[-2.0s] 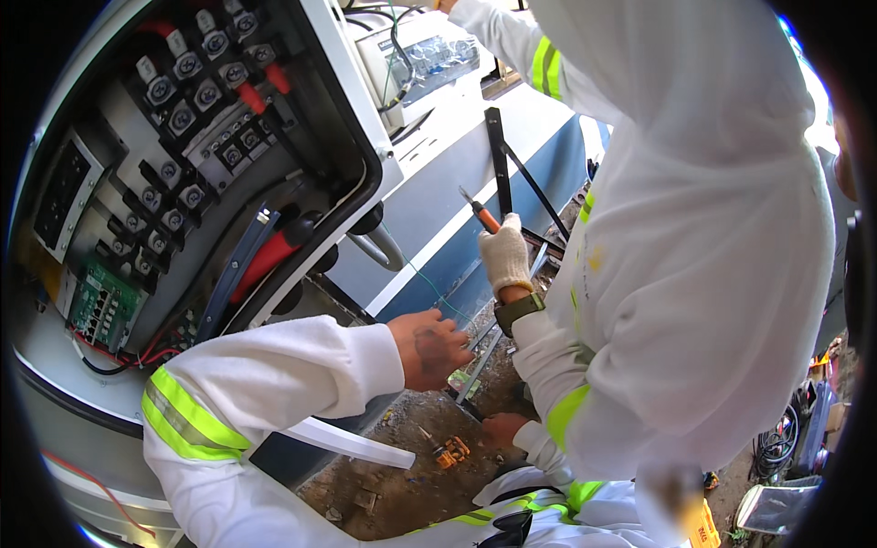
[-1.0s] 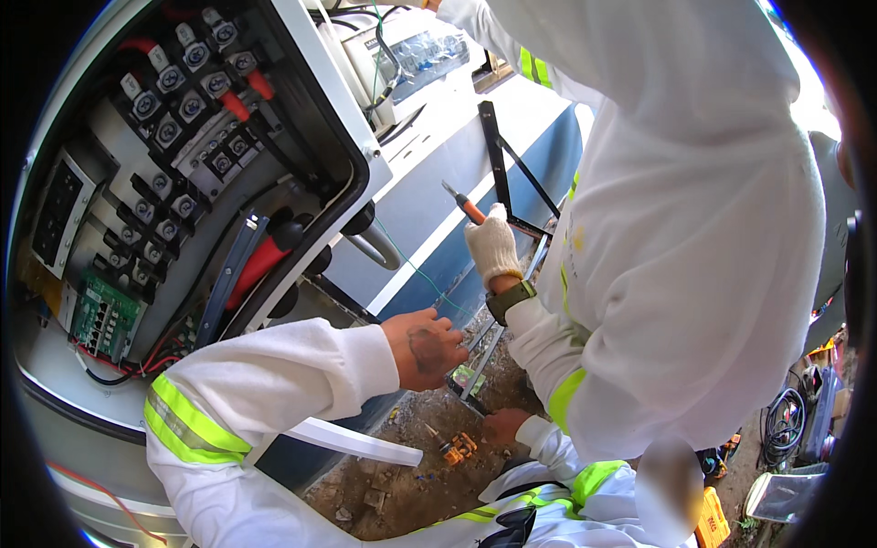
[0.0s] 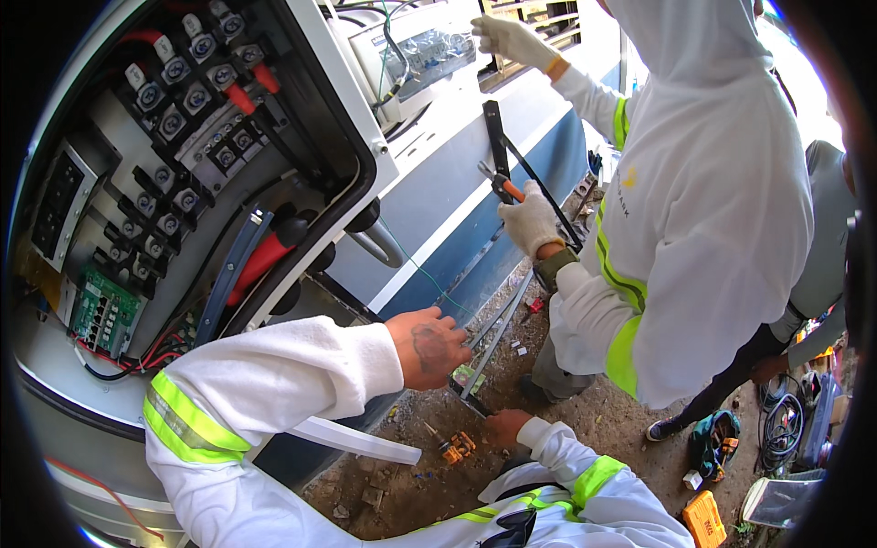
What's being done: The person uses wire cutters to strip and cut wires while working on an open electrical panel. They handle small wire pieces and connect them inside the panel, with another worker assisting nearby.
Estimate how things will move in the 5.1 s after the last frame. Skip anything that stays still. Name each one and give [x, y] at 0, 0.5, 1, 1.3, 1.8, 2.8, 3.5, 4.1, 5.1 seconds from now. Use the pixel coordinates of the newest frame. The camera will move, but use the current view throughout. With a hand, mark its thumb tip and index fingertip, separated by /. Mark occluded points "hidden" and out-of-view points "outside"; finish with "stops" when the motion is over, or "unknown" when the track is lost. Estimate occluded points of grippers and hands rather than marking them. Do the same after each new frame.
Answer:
orange-handled wire cutters: [506, 188] [506, 188] [506, 188] [506, 188] [506, 188] [506, 188] [444, 228] [555, 361] [512, 387]
left hand: [441, 381]/[450, 358] [442, 380]/[452, 357] [440, 380]/[450, 358] [443, 381]/[450, 358] [449, 382]/[458, 354] [429, 390]/[419, 365] [430, 389]/[438, 359] [527, 402]/[517, 314] [469, 476]/[492, 395]
right hand: [489, 440]/[493, 428] [489, 438]/[493, 428] [491, 440]/[495, 430] [489, 438]/[494, 428] [490, 441]/[492, 428] [393, 248]/[401, 219] [429, 247]/[432, 230] [540, 336]/[551, 286] [517, 394]/[547, 347]

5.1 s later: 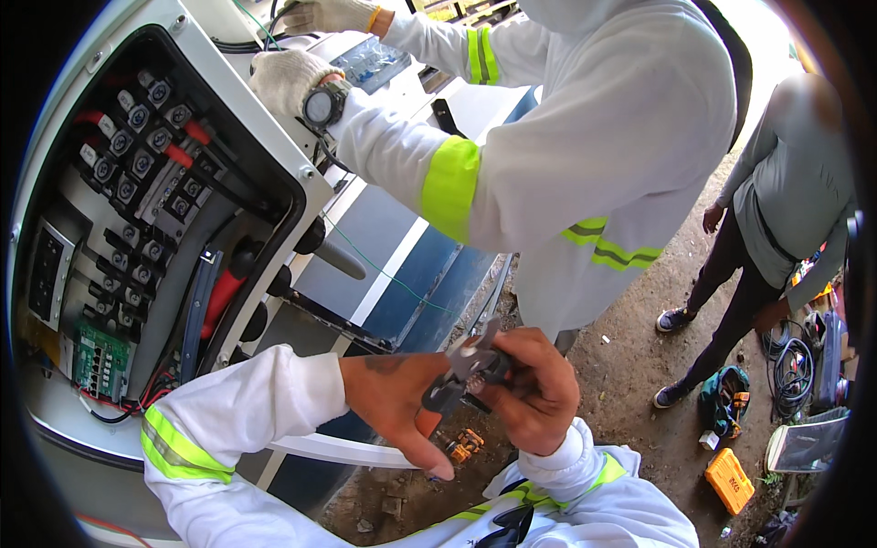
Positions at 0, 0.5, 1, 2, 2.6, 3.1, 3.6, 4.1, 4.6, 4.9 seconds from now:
orange-handled wire cutters: [459, 381] [477, 356] [480, 330] [482, 334] [490, 333] [506, 328] [520, 337] [489, 339] [475, 336] [468, 341]
left hand: [436, 472]/[456, 390] [477, 424]/[491, 345] [481, 374]/[473, 384] [465, 365]/[448, 350] [477, 376]/[454, 353] [489, 384]/[470, 338] [477, 382]/[478, 330] [482, 375]/[470, 318] [485, 370]/[471, 323] [486, 372]/[467, 328]
right hand: [473, 387]/[490, 336] [506, 372]/[504, 294] [515, 328]/[522, 274] [497, 342]/[515, 295] [511, 332]/[516, 290] [538, 323]/[532, 279] [587, 335]/[539, 309] [519, 361]/[499, 312] [528, 336]/[518, 305] [520, 336]/[513, 311]

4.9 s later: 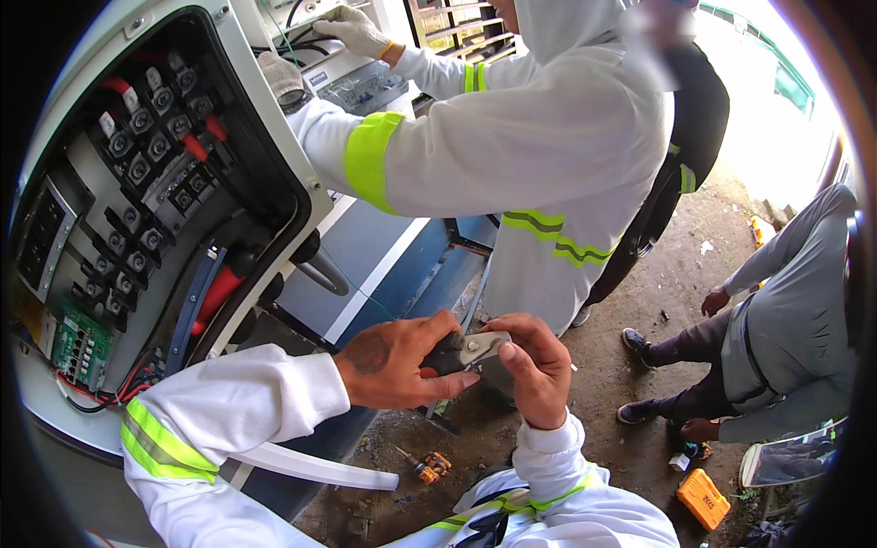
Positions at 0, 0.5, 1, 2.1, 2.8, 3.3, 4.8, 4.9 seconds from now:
orange-handled wire cutters: [452, 353] [447, 353] [453, 356] [459, 371] [462, 370] [471, 371] [487, 357] [493, 355]
left hand: [469, 382]/[452, 342] [467, 383]/[441, 345] [476, 382]/[449, 352] [471, 352]/[466, 392] [475, 348]/[464, 398] [483, 358]/[465, 403] [491, 354]/[480, 377] [495, 353]/[481, 378]
right hand: [502, 349]/[495, 327] [493, 346]/[488, 328] [501, 347]/[494, 326] [503, 350]/[500, 344] [506, 352]/[502, 343] [516, 363]/[503, 350] [521, 354]/[512, 341] [526, 354]/[516, 341]

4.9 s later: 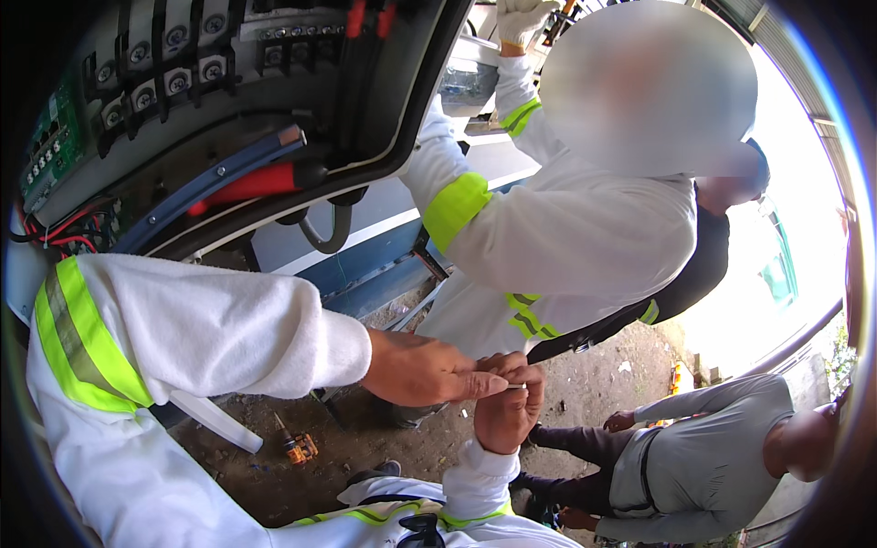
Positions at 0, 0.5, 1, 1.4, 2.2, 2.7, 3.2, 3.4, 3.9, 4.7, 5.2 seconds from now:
orange-handled wire cutters: [486, 385] [469, 364] [476, 355] [477, 360] [481, 367] [477, 358] [467, 362] [461, 368] [458, 366] [462, 354] [446, 337]
left hand: [504, 386]/[456, 399] [488, 365]/[436, 367] [485, 350]/[420, 376] [481, 356]/[426, 381] [485, 364]/[427, 381] [479, 356]/[423, 372] [482, 387]/[430, 375] [450, 395]/[431, 375] [449, 388]/[434, 367] [457, 374]/[449, 356] [461, 370]/[435, 370]
right hand: [519, 396]/[507, 380] [505, 366]/[496, 354] [506, 361]/[497, 350] [505, 364]/[498, 354] [515, 374]/[491, 358] [508, 364]/[489, 352] [513, 371]/[488, 357] [509, 374]/[484, 360] [518, 376]/[492, 359] [511, 365]/[492, 355] [519, 375]/[502, 368]

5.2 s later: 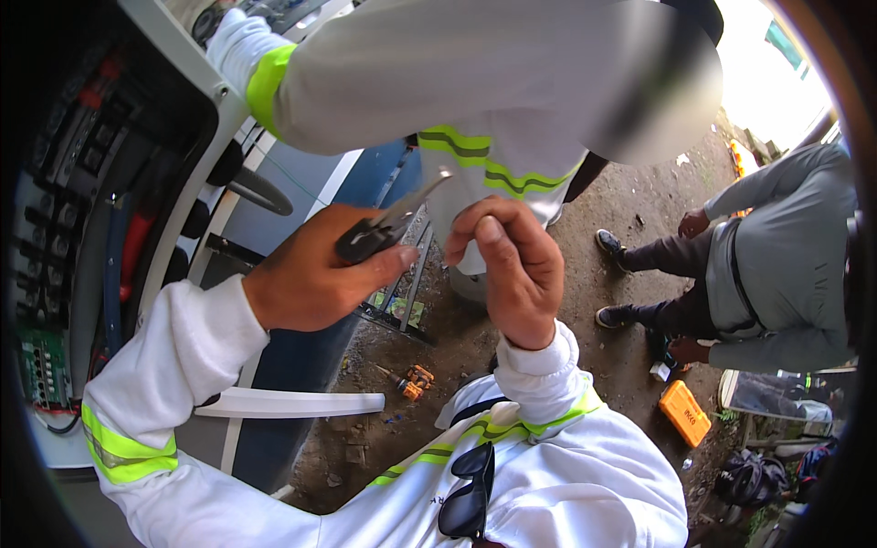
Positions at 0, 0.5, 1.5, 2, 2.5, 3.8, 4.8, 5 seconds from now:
orange-handled wire cutters: [373, 233] [340, 233] [462, 272] [421, 316] [423, 328] [410, 329] stops
left hand: [410, 260]/[386, 275] [397, 258]/[393, 256] [348, 199]/[342, 139] [376, 253]/[365, 171] [373, 278]/[385, 187] [355, 270]/[367, 200] [360, 284]/[373, 200] [354, 277]/[372, 193]
right hand: [485, 230]/[460, 231] [416, 295]/[410, 256] [474, 361]/[414, 318] [466, 384]/[390, 355] [475, 395]/[393, 376] [431, 380]/[405, 376] stops

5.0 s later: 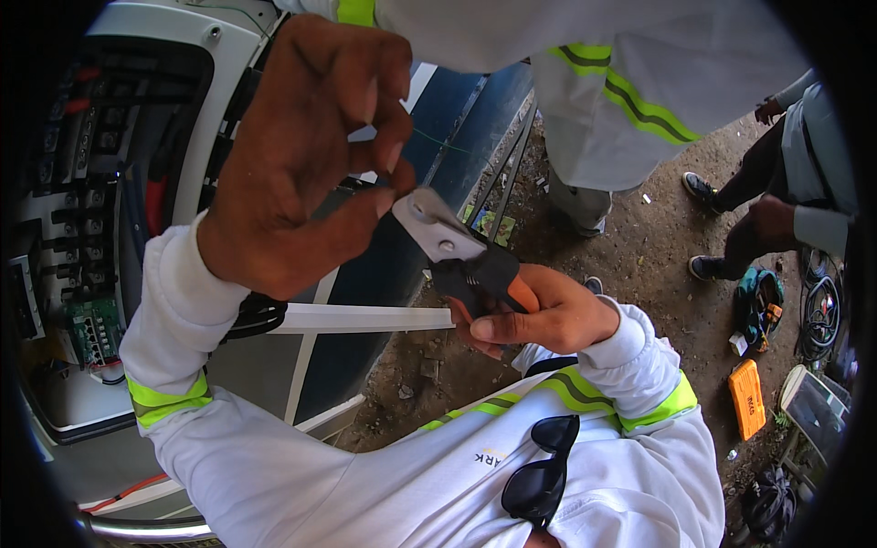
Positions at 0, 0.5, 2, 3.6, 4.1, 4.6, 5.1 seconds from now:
orange-handled wire cutters: [471, 269] [473, 262] [517, 231] [539, 252] [503, 200] [463, 202] [506, 229]
left hand: [372, 212]/[358, 102] [363, 201]/[347, 101] [402, 261]/[378, 255] [420, 253]/[391, 254] [473, 264]/[469, 184] [444, 201]/[459, 191] [373, 191]/[388, 158]
right hand: [475, 333]/[462, 324] [475, 329]/[468, 321] [522, 307]/[503, 277] [556, 304]/[533, 241] [518, 258]/[536, 162] [494, 317]/[478, 226] [528, 322]/[460, 235]

